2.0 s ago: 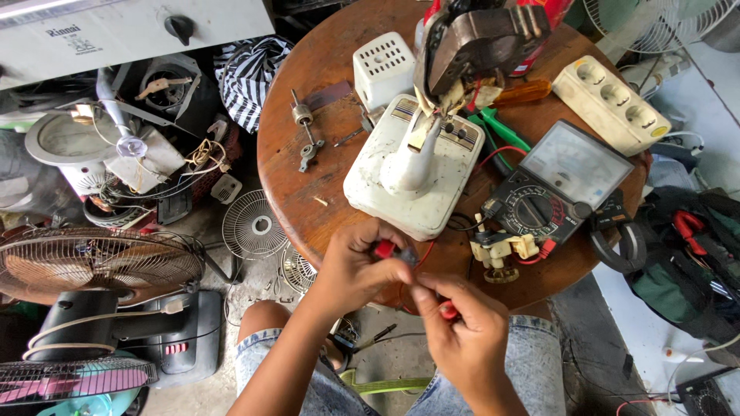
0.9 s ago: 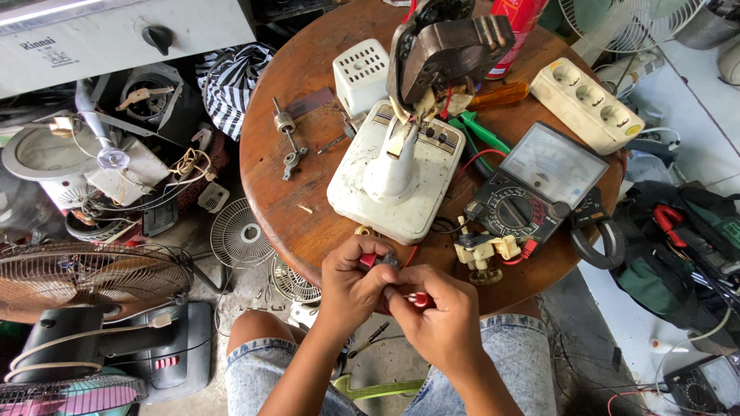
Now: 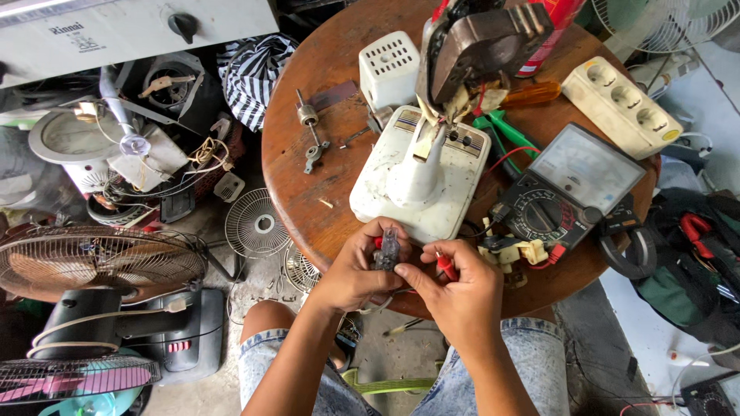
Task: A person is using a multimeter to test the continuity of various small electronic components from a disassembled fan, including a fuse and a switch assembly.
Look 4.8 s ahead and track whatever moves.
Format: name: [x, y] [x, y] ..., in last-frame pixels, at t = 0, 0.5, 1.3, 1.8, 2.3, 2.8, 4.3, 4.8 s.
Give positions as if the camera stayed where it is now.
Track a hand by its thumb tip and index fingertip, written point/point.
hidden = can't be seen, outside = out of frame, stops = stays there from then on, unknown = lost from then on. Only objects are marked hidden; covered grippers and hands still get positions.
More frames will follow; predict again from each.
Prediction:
gray push-button fan switch with red button: [387, 252] [389, 249] [396, 259] [402, 266] [403, 265] [407, 265] [400, 274] [395, 260]
red multimeter test probe: [446, 267] [429, 267] [413, 288] [424, 293] [419, 288] [423, 290] [426, 285] [438, 277]
left hand: [404, 279]/[402, 240] [405, 276]/[404, 236] [416, 273]/[405, 249] [421, 279]/[414, 255] [399, 261]/[412, 260] [407, 266]/[417, 267] [402, 255]/[409, 267] [413, 287]/[412, 249]
right hand: [401, 265]/[425, 256] [427, 279]/[425, 246] [419, 300]/[412, 279] [431, 301]/[420, 281] [421, 298]/[414, 284] [426, 297]/[419, 291] [417, 284]/[424, 298] [414, 271]/[409, 283]

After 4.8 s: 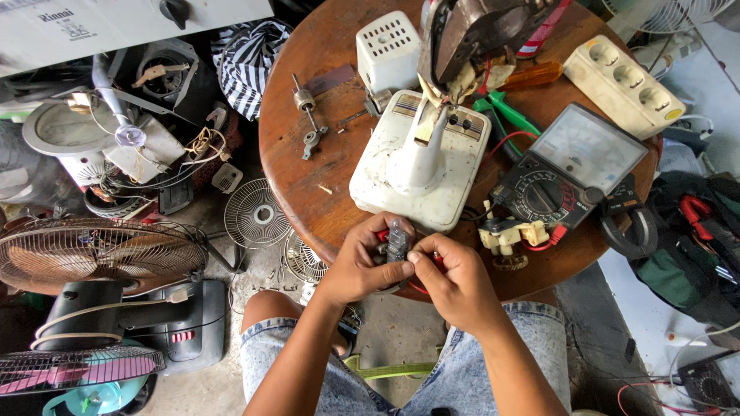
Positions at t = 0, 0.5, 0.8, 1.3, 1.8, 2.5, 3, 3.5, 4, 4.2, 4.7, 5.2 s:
red multimeter test probe: [438, 262] [445, 258] [450, 256] [416, 272] [408, 269] [413, 274] [419, 275] [449, 265] [427, 268] [436, 276] [439, 273] [440, 260]
left hand: [414, 272]/[413, 235] [411, 266]/[406, 231] [408, 266]/[400, 228] [402, 266]/[393, 234] [408, 266]/[396, 242] [410, 268]/[403, 248] [409, 273]/[407, 246] [417, 274]/[411, 247] [415, 272]/[402, 244] [406, 266]/[410, 237] [395, 241]/[406, 252] [392, 230]/[406, 244]
right hand: [415, 256]/[410, 269] [411, 250]/[411, 258] [413, 254]/[424, 254] [417, 280]/[411, 251] [411, 277]/[404, 264] [417, 280]/[410, 275] [424, 274]/[414, 287] [430, 272]/[416, 265] [420, 270]/[419, 266] [414, 268]/[414, 269] [400, 268]/[398, 281] [412, 258]/[400, 264]

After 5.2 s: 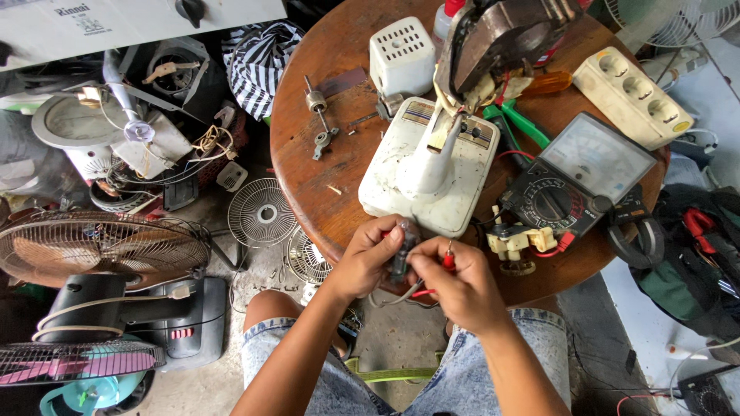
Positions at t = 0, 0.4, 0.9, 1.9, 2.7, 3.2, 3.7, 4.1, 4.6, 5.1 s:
gray push-button fan switch with red button: [402, 251] [406, 251] [407, 253] [413, 263] [416, 259] [412, 261] [401, 257] [395, 254] [387, 251] [390, 264]
red multimeter test probe: [449, 261] [438, 267] [425, 265] [430, 275] [430, 268] [424, 265] [439, 288] [433, 268] [430, 253] [440, 264]
left hand: [401, 230]/[415, 245] [403, 233]/[417, 252] [406, 237]/[413, 250] [415, 247]/[423, 260] [422, 241]/[431, 255] [406, 237]/[417, 253] [397, 230]/[412, 254] [393, 220]/[401, 246] [384, 215]/[402, 242] [401, 285]/[396, 241]
right hand: [422, 259]/[409, 264] [442, 270]/[435, 252] [429, 267]/[425, 261] [437, 274]/[429, 273] [435, 266]/[429, 275] [430, 267]/[422, 274] [398, 282]/[412, 272] [406, 259]/[412, 267] [400, 250]/[406, 259] [406, 259]/[407, 259]

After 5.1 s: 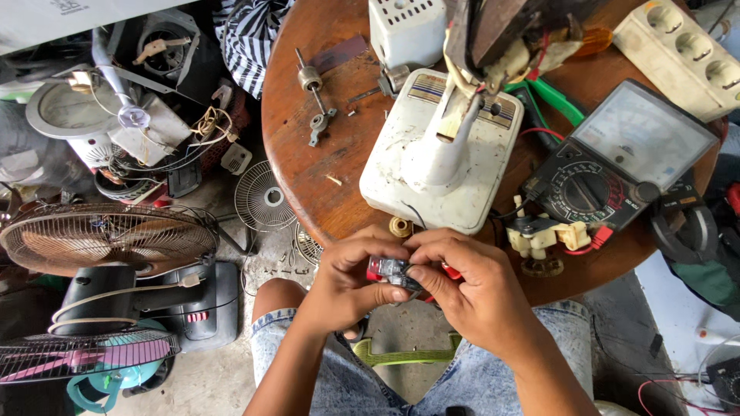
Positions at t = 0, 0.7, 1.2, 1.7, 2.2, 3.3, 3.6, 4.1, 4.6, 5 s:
gray push-button fan switch with red button: [395, 273] [431, 275] [463, 261] [462, 265] [461, 263] hidden hidden hidden [425, 278] hidden
red multimeter test probe: [452, 273] [560, 280] [548, 314] [471, 293] [459, 291] hidden hidden hidden hidden hidden
left hand: [407, 295]/[402, 246] [433, 295]/[411, 291] [447, 274]/[450, 270] [451, 277]/[445, 280] [456, 278]/[441, 281] [450, 264]/[434, 267] [453, 263]/[437, 268] [433, 280]/[436, 276] [455, 318]/[451, 297] [459, 307]/[451, 338]
right hand: [413, 267]/[414, 266] [551, 286]/[549, 237] [539, 325]/[569, 273] [507, 321]/[476, 293] [466, 307]/[467, 301] [483, 272]/[481, 274] [485, 270]/[487, 285] [470, 276]/[472, 292] [471, 278]/[471, 290] [467, 290]/[463, 302]

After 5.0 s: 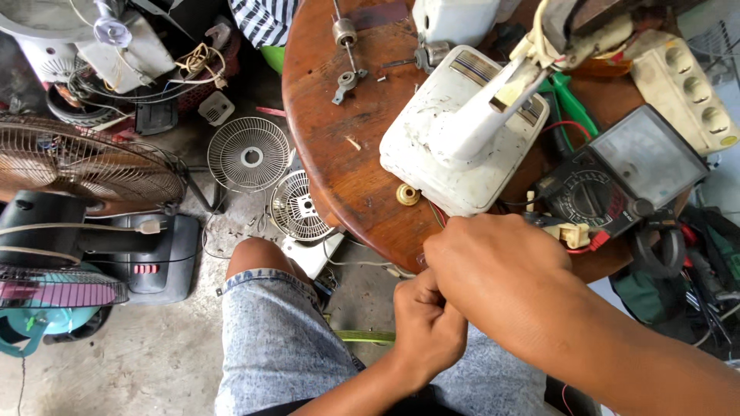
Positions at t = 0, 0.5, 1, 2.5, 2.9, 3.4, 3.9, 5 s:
gray push-button fan switch with red button: hidden hidden hidden [437, 257] [440, 259] [436, 264] [410, 277] [414, 239]
red multimeter test probe: hidden hidden hidden [475, 301] [474, 299] [481, 330] [474, 324] [482, 265]
left hand: [461, 284]/[450, 312] [465, 288]/[448, 322] [451, 298]/[446, 298] [425, 274]/[427, 247] [420, 282]/[433, 261] [420, 290]/[424, 263] [412, 286]/[420, 266] [424, 202]/[423, 236]
right hand: [473, 268]/[465, 280] [460, 272]/[453, 271] [453, 269]/[449, 274] [433, 299]/[449, 286] [454, 291]/[461, 289] [429, 305]/[446, 297] [432, 303]/[422, 303] [432, 255]/[429, 254]

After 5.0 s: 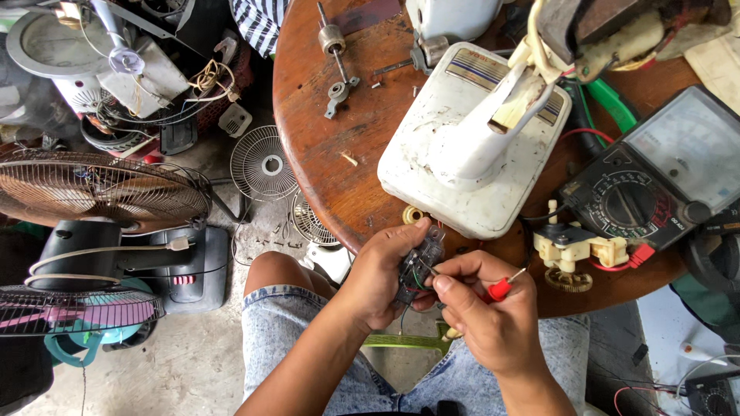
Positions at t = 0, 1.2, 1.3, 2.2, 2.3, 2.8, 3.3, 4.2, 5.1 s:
gray push-button fan switch with red button: [420, 263] [435, 265] [437, 267] [417, 263] [418, 266] [424, 270] [435, 266] [442, 272] [439, 289]
red multimeter test probe: [498, 290] [519, 289] [525, 291] [455, 287] [452, 284] [446, 288] [459, 297] [460, 293] [447, 307]
left hand: [428, 221]/[430, 259] [431, 278]/[446, 246] [438, 281]/[446, 247] [409, 255]/[441, 227] [409, 257]/[443, 231] [417, 268]/[442, 239] [432, 284]/[442, 241] [435, 291]/[450, 248] [440, 274]/[449, 277]
right hand: [441, 281]/[439, 278] [465, 278]/[462, 278] [470, 278]/[467, 279] [461, 294]/[459, 277] [456, 293]/[455, 279] [452, 298]/[448, 283] [464, 305]/[461, 291] [467, 297]/[465, 300] [448, 314]/[467, 331]

